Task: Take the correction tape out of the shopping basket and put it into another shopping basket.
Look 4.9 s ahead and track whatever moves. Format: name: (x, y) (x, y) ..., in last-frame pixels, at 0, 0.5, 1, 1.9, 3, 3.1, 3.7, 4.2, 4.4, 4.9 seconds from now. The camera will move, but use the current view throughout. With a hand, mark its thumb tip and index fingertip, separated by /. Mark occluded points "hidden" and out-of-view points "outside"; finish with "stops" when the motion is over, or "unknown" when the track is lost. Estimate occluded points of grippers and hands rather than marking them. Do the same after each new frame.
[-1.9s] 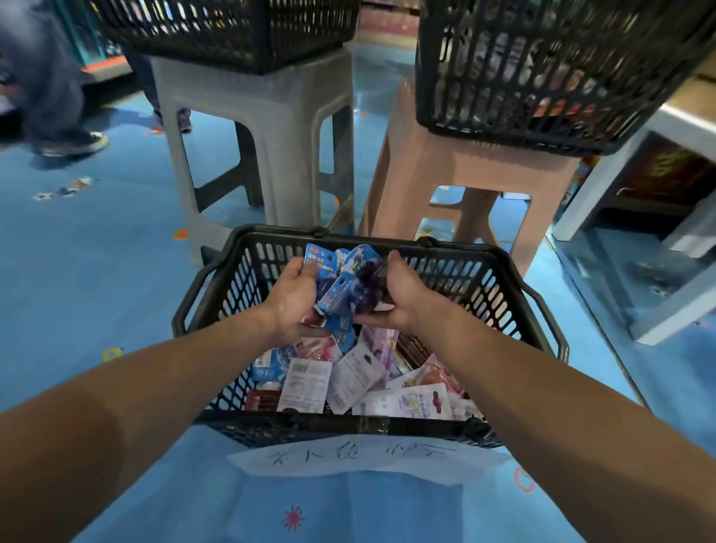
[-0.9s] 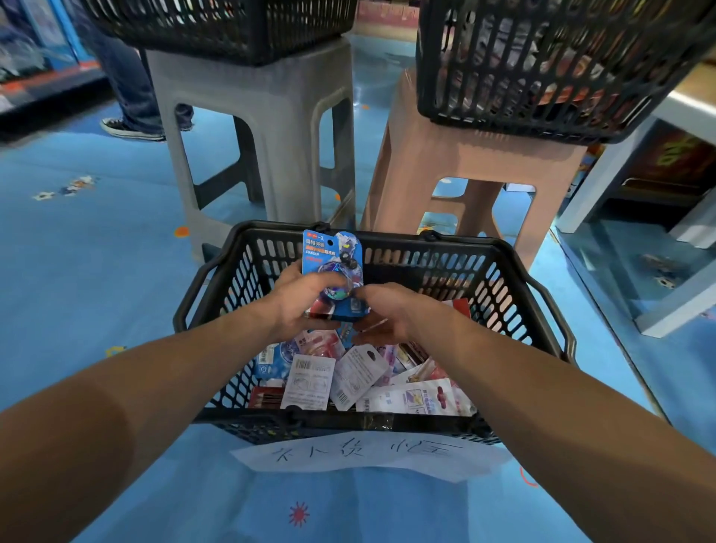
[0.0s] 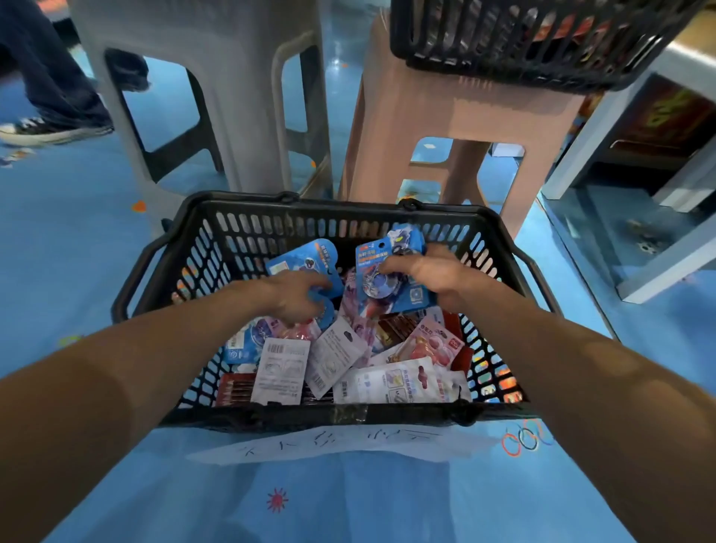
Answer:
stack of blue correction tape packs: (390, 272) (358, 275) (333, 258) (330, 242) (323, 236) (322, 236) (352, 267) (347, 265) (345, 266) (331, 261)
blue correction tape pack: (252, 339) (293, 290) (276, 289) (289, 268) hidden hidden hidden hidden hidden hidden
blue correction tape pack: (324, 312) (324, 312) (324, 312) (324, 312) (324, 312) (324, 312) (295, 327) (268, 308) (256, 299) (279, 286)
left hand: (321, 305)/(329, 285) (289, 268)/(308, 271) (289, 239)/(308, 257) (240, 202)/(294, 236) (324, 286)/(327, 247) (324, 284)/(329, 252) (285, 327)/(314, 316) (267, 293)/(268, 277) (255, 272)/(257, 249) (285, 223)/(288, 219)
right hand: (376, 271)/(384, 268) (353, 285)/(357, 269) (341, 259)/(316, 246) (342, 228)/(323, 244) (310, 260)/(329, 226) (313, 259)/(336, 226) (339, 277)/(363, 255) (335, 280)/(357, 256) (336, 286)/(351, 256) (331, 284)/(321, 266)

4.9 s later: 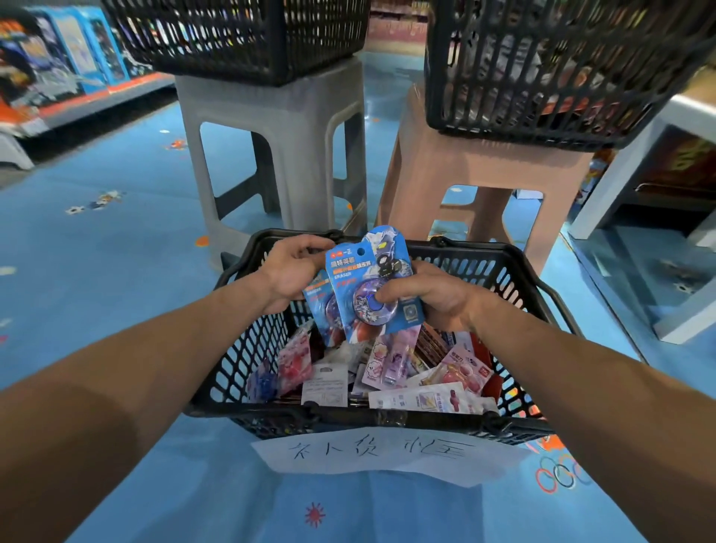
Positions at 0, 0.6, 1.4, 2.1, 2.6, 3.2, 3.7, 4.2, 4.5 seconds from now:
stack of blue correction tape packs: (374, 287) (377, 271) (382, 261) (419, 273) (440, 288) (435, 288) (415, 275) (399, 276) (403, 284)
blue correction tape pack: (327, 308) (334, 292) hidden hidden hidden hidden hidden hidden hidden
blue correction tape pack: (347, 296) (347, 296) (347, 296) (347, 296) (371, 295) (352, 286) (348, 288) (318, 382) (324, 384)
left hand: (335, 255)/(337, 252) (321, 220)/(369, 261) (379, 308)/(379, 262) (396, 323)/(393, 276) (356, 308)/(353, 278) (373, 310)/(363, 289) (329, 280)/(321, 256) (327, 328)/(321, 321) (272, 396)/(315, 352)
right hand: (374, 305)/(364, 292) (374, 275)/(361, 275) (376, 266)/(364, 265) (405, 283)/(401, 275) (427, 297)/(424, 286) (423, 295)/(428, 284) (405, 286)/(399, 277) (391, 290)/(386, 281) (393, 298)/(387, 290)

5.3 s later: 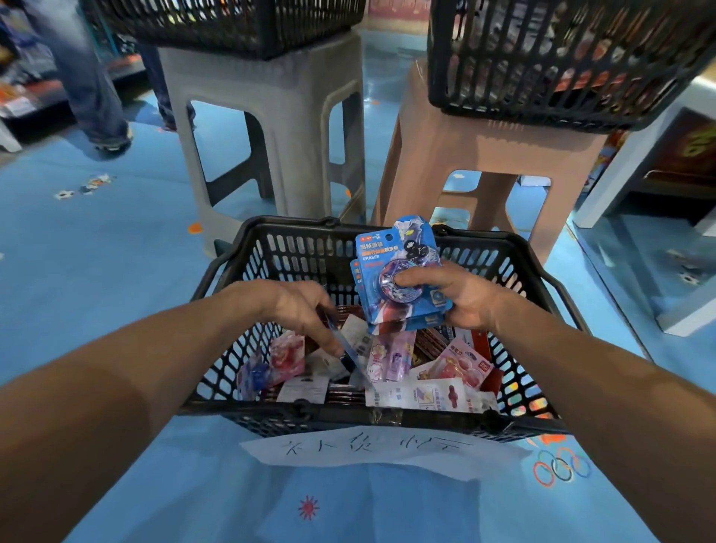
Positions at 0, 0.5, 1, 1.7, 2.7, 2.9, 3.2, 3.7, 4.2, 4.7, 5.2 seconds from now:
stack of blue correction tape packs: (401, 277) (425, 260) (398, 250) (375, 252) (316, 32) outside hidden outside outside outside outside
blue correction tape pack: (348, 352) (358, 312) (331, 283) (363, 301) hidden hidden hidden hidden hidden hidden hidden
left hand: (339, 351)/(338, 325) (347, 294)/(347, 296) (320, 263)/(324, 243) (325, 198)/(387, 244) outside/(326, 97) unknown
right hand: (393, 287)/(386, 280) (419, 270)/(407, 263) (391, 259)/(383, 256) (369, 254)/(364, 254) (291, 4)/(279, 52) unknown

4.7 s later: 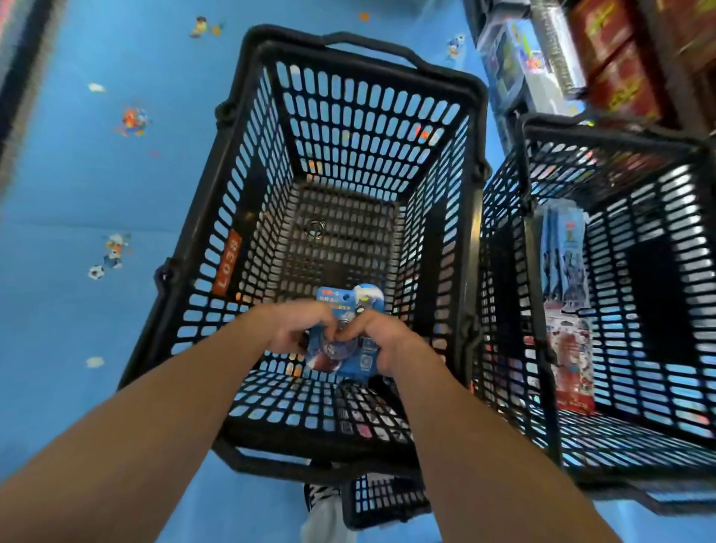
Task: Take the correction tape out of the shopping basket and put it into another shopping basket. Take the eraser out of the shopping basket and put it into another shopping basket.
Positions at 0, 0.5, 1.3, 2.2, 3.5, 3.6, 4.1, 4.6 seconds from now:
stack of blue correction tape packs: (346, 330) (347, 333) (352, 347) outside hidden hidden hidden hidden
pink eraser pack: (361, 425) (361, 425) (361, 425) (361, 425) (371, 436) (370, 438) (396, 404) (418, 405)
left hand: (331, 345)/(346, 339) (328, 352)/(346, 323) (339, 346)/(331, 310) outside (360, 444)/(365, 412) (360, 443)/(365, 414) (378, 423)/(380, 407) (383, 415)/(382, 412)
right hand: (329, 342)/(327, 335) (334, 334)/(359, 333) (349, 328)/(365, 288) outside (380, 441)/(376, 444) (378, 446)/(375, 447) (412, 419)/(406, 411) (425, 414)/(423, 419)

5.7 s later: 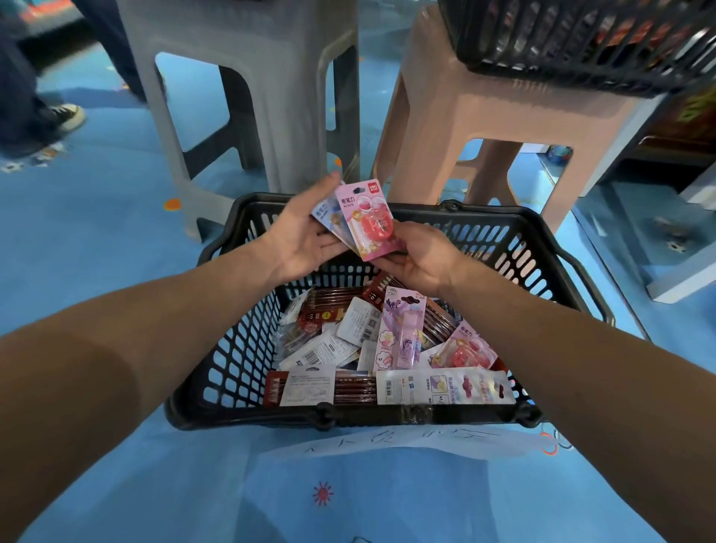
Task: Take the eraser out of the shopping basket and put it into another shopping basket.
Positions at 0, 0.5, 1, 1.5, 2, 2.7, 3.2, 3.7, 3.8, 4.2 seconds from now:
pink eraser pack: (369, 221) (330, 239) (373, 276) (358, 272) (363, 274) (340, 268) (344, 271) (326, 274) (316, 275) (315, 274)
pink eraser pack: (464, 350) (464, 350) (470, 351) (424, 294) (391, 272) (345, 280) (346, 283) (324, 285) (315, 287) (313, 285)
long purple stationery pack: (401, 329) (401, 329) (401, 329) (401, 329) (401, 329) (391, 349) (474, 363) (470, 378) stops
blue and white eraser pack: (308, 386) (308, 386) (308, 386) (308, 386) (308, 386) (308, 386) (308, 386) (308, 386) (308, 387) (301, 360)
left hand: (341, 183)/(355, 204) (351, 252)/(345, 238) (388, 294)/(382, 278) (372, 287)/(369, 256) (371, 248)/(395, 269) (364, 286)/(349, 256) (364, 293)/(352, 263) (340, 302)/(331, 265) (330, 301)/(321, 263) (330, 300)/(321, 267)
right hand: (377, 225)/(369, 228) (370, 243)/(372, 269) (467, 362)/(470, 333) (442, 288)/(434, 284) (401, 258)/(396, 255) (386, 323)/(364, 319) (425, 340)/(443, 337) (355, 375)/(330, 362) (338, 378)/(307, 367) (315, 358)/(301, 356)

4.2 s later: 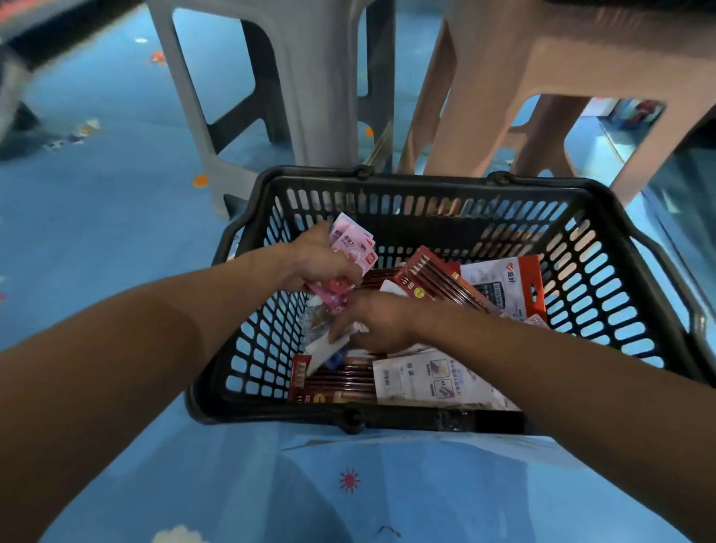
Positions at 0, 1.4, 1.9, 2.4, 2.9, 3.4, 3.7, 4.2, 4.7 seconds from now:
pink eraser pack: (345, 255) (369, 256) (369, 249) (387, 266) outside hidden hidden outside outside
pink eraser pack: (342, 266) (378, 248) (375, 264) hidden hidden hidden hidden hidden hidden
blue and white eraser pack: (330, 348) (399, 284) (398, 235) (391, 217) hidden hidden hidden outside outside
left hand: (360, 283)/(351, 247) (402, 261)/(403, 258) (411, 252)/(415, 241) (418, 241)/(393, 197) outside unknown
right hand: (344, 344)/(330, 342) (408, 270)/(399, 231) (396, 204)/(422, 207) (389, 196)/(383, 195) outside unknown

